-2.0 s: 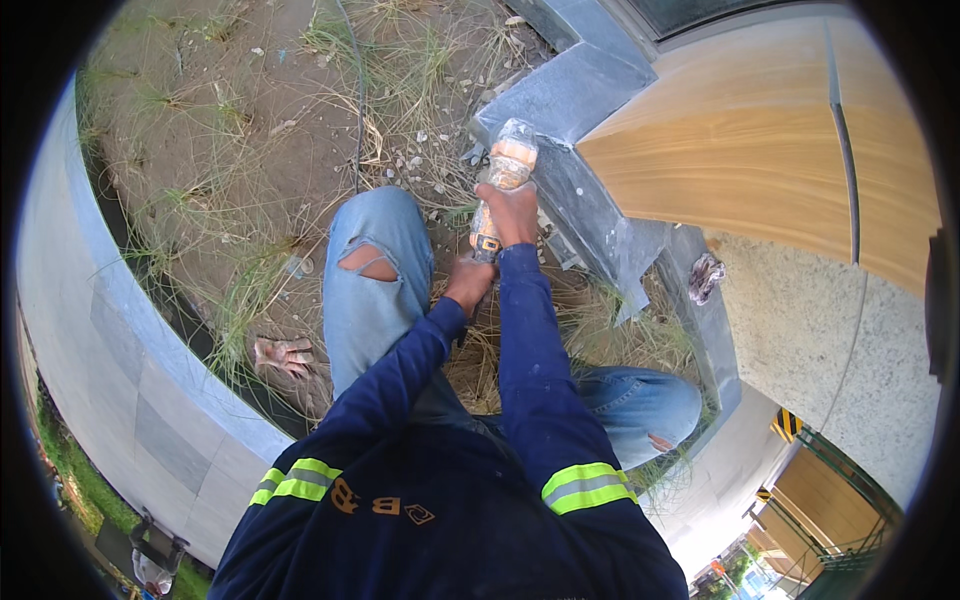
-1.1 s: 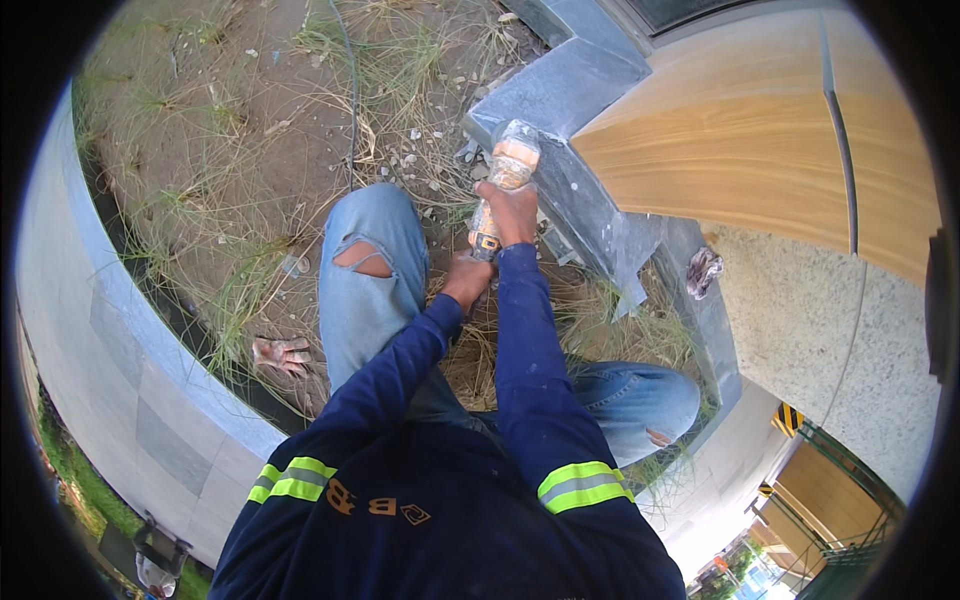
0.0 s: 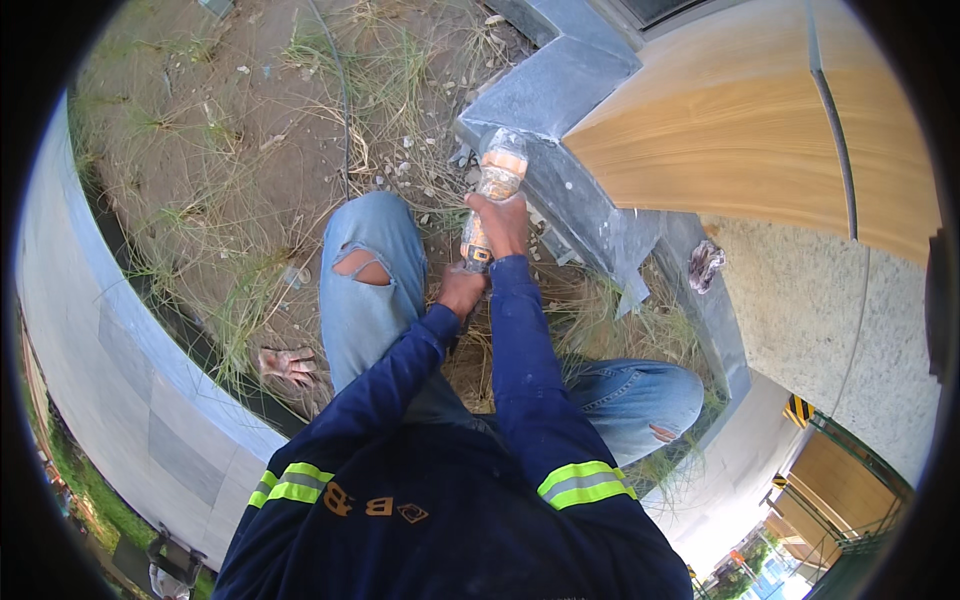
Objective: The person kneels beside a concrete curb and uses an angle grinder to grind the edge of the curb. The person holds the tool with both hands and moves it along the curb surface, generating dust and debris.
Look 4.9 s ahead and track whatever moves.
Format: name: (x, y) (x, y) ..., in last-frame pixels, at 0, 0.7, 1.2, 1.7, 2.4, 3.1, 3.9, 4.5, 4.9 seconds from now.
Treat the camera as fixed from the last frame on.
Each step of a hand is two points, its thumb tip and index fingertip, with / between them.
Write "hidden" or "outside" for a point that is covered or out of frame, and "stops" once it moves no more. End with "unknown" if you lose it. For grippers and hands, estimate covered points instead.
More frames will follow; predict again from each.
dusty orange corded angle grinder: (492, 196) (496, 194) (496, 190) (502, 191) (517, 196) (503, 191) (515, 191) (483, 187) (522, 194)
left hand: (490, 277)/(486, 270) (492, 272)/(489, 268) (494, 266)/(491, 264) (497, 268)/(494, 266) (508, 274)/(504, 269) (505, 271)/(502, 268) (510, 271)/(507, 269) (487, 267)/(488, 265) (516, 271)/(513, 268)
right hand: (470, 197)/(495, 197) (475, 191)/(501, 193) (477, 189)/(500, 189) (486, 191)/(498, 192) (500, 194)/(519, 197) (490, 193)/(506, 193) (497, 192)/(514, 192) (470, 189)/(488, 190) (503, 193)/(519, 194)

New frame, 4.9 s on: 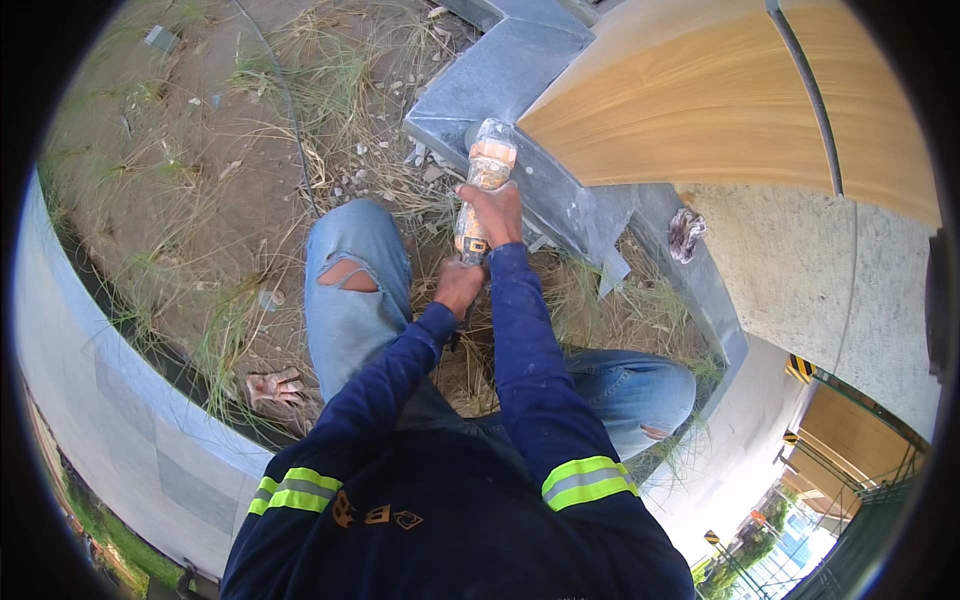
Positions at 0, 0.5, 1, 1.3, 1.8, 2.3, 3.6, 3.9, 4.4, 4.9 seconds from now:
left hand: (486, 268)/(484, 265) (489, 269)/(488, 266) (481, 269)/(480, 268) (469, 265)/(468, 264) (466, 260)/(466, 257) (469, 257)/(471, 258) (457, 258)/(461, 260) (457, 254)/(461, 257) (459, 256)/(464, 261) (473, 267)/(474, 265)

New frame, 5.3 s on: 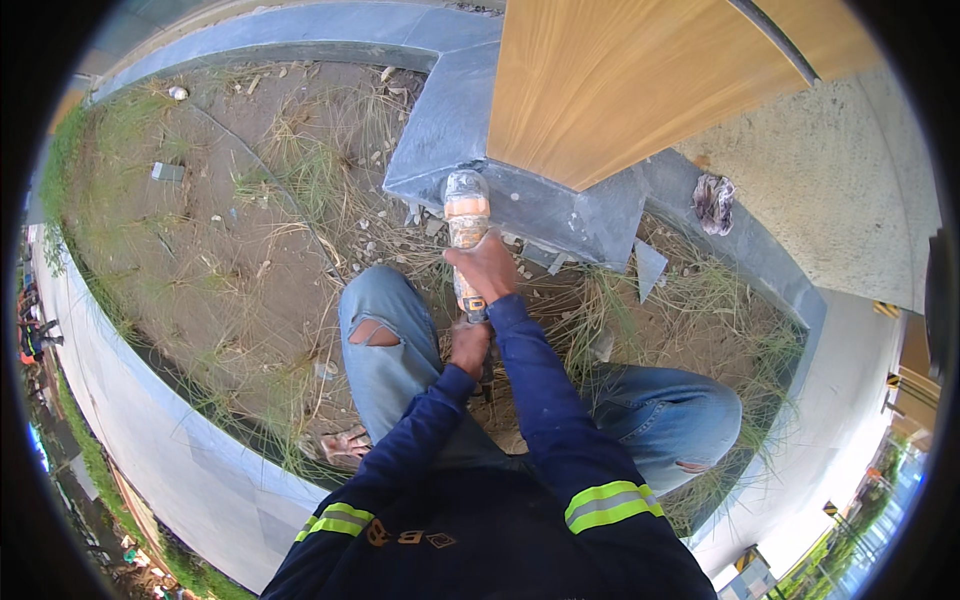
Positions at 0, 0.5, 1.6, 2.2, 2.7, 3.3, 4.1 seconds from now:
dusty orange corded angle grinder: (468, 244) (476, 243) (483, 260) (514, 290) (518, 317) (461, 386) (443, 352)
left hand: (491, 321)/(494, 314) (502, 319)/(501, 318) (505, 342)/(505, 338) (523, 365)/(502, 360) (501, 441)/(478, 417) (416, 537)/(376, 503) (378, 479)/(344, 431)
right hand: (453, 253)/(482, 246) (459, 252)/(489, 242) (461, 268)/(473, 257) (490, 279)/(500, 266) (517, 284)/(524, 286) (476, 326)/(484, 329) (459, 295)/(462, 306)

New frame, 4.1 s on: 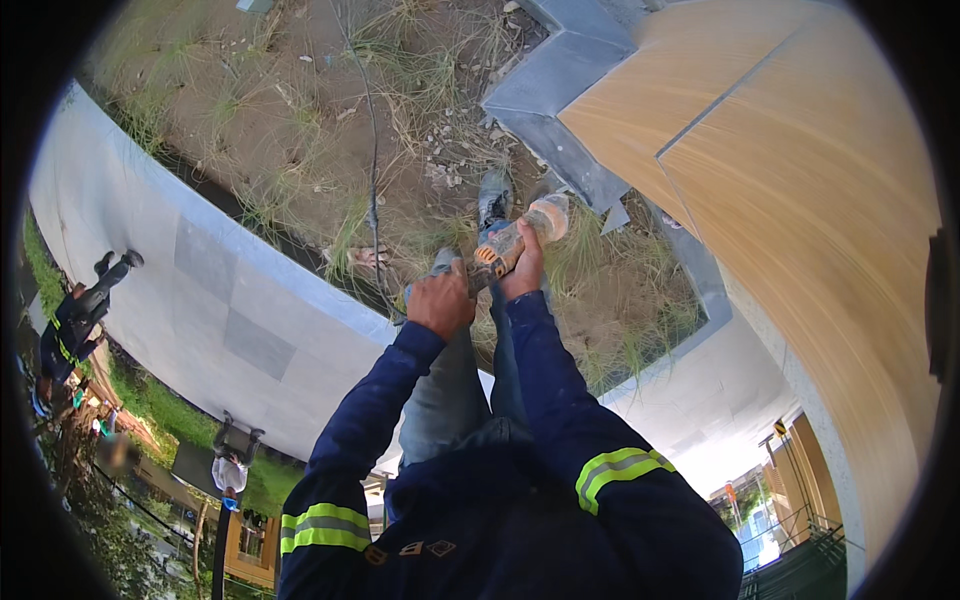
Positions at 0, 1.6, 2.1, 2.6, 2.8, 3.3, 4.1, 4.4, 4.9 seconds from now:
dusty orange corded angle grinder: (510, 244) (534, 231) (519, 240) (525, 242) (525, 246) (532, 236) (500, 205) (492, 191) (488, 185)
left hand: (467, 295)/(453, 269) (320, 261)/(305, 238) (320, 307)/(309, 322) (345, 343)/(336, 348) (345, 392)/(336, 400) (498, 339)/(486, 326) (452, 308)/(454, 310) (442, 142)/(449, 141) (439, 106)/(438, 119)
right hand: (524, 221)/(517, 219) (573, 214)/(564, 204) (563, 220)/(555, 212) (563, 220)/(550, 213) (564, 222)/(549, 215) (567, 213)/(557, 207) (522, 186)/(524, 185) (502, 176)/(511, 175) (495, 172)/(505, 170)

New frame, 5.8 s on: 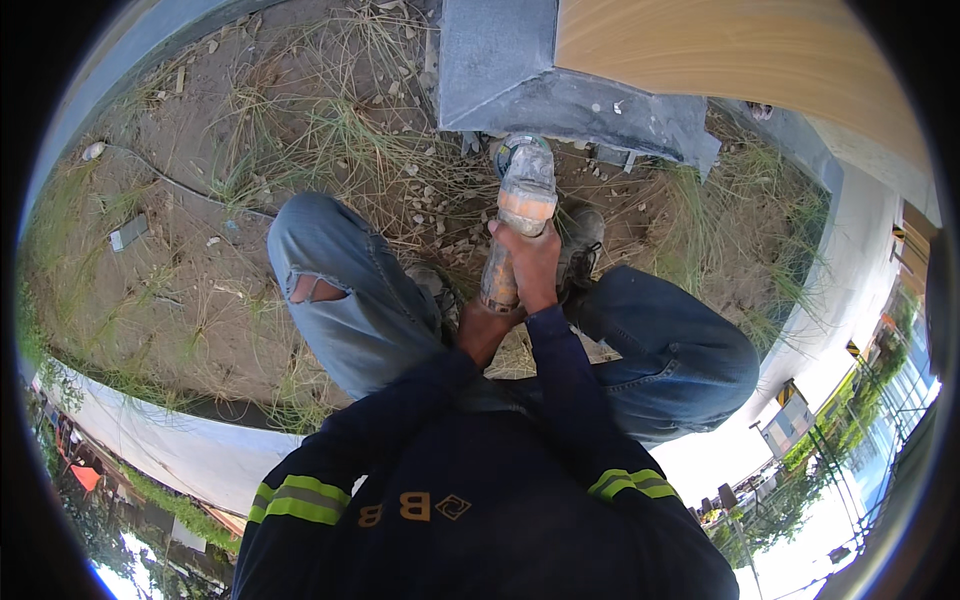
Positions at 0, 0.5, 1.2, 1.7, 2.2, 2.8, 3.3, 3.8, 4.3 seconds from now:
dusty orange corded angle grinder: (514, 231) (504, 223) (498, 212) (493, 211) (491, 210) (519, 207) (531, 206) (528, 201) (514, 203)
left hand: (528, 308)/(510, 297) (519, 302)/(509, 298) (512, 296)/(505, 295) (514, 298)/(506, 295) (514, 297)/(506, 294) (525, 294)/(516, 293) (532, 289)/(524, 290) stops
right hand: (496, 223)/(512, 208) (484, 214)/(500, 198) (476, 206)/(494, 193) (476, 205)/(494, 191) (473, 205)/(493, 193) (496, 196)/(510, 186) (509, 192)/(523, 184) (503, 191)/(516, 181) (494, 194)/(512, 184)

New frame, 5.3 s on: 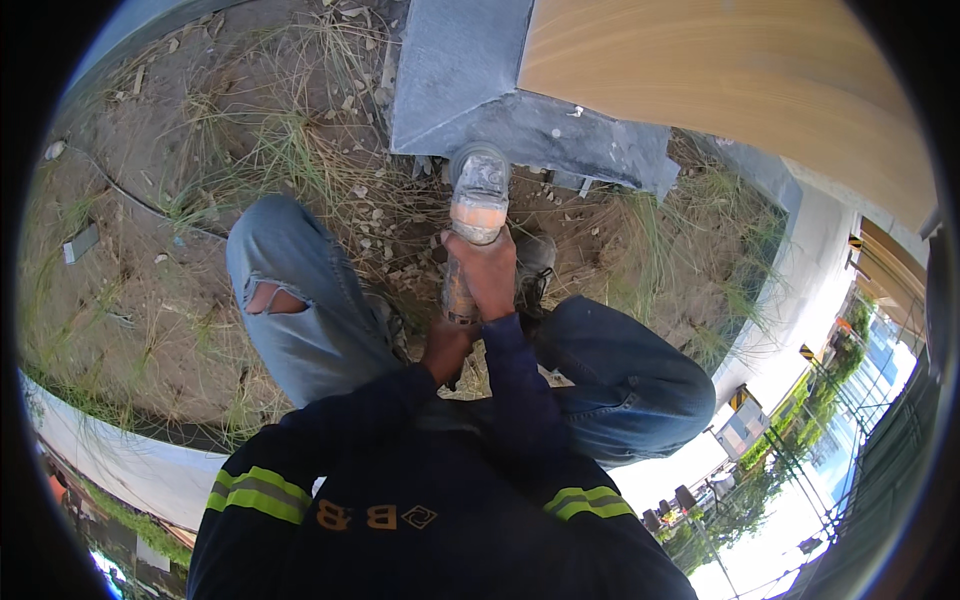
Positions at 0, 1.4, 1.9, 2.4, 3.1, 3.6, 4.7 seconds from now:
dusty orange corded angle grinder: (473, 240) (460, 243) (471, 239) (491, 243) (444, 236) (466, 228) (494, 196)
left hand: (485, 326)/(473, 328) (478, 332)/(468, 329) (481, 320)/(472, 324) (487, 326)/(478, 329) (461, 329)/(456, 329) (475, 317)/(470, 318) (503, 290)/(498, 290)
right hand: (448, 235)/(470, 222) (437, 238)/(462, 225) (449, 232)/(475, 220) (471, 233)/(493, 225) (433, 234)/(460, 223) (455, 223)/(480, 217) (473, 186)/(483, 178)

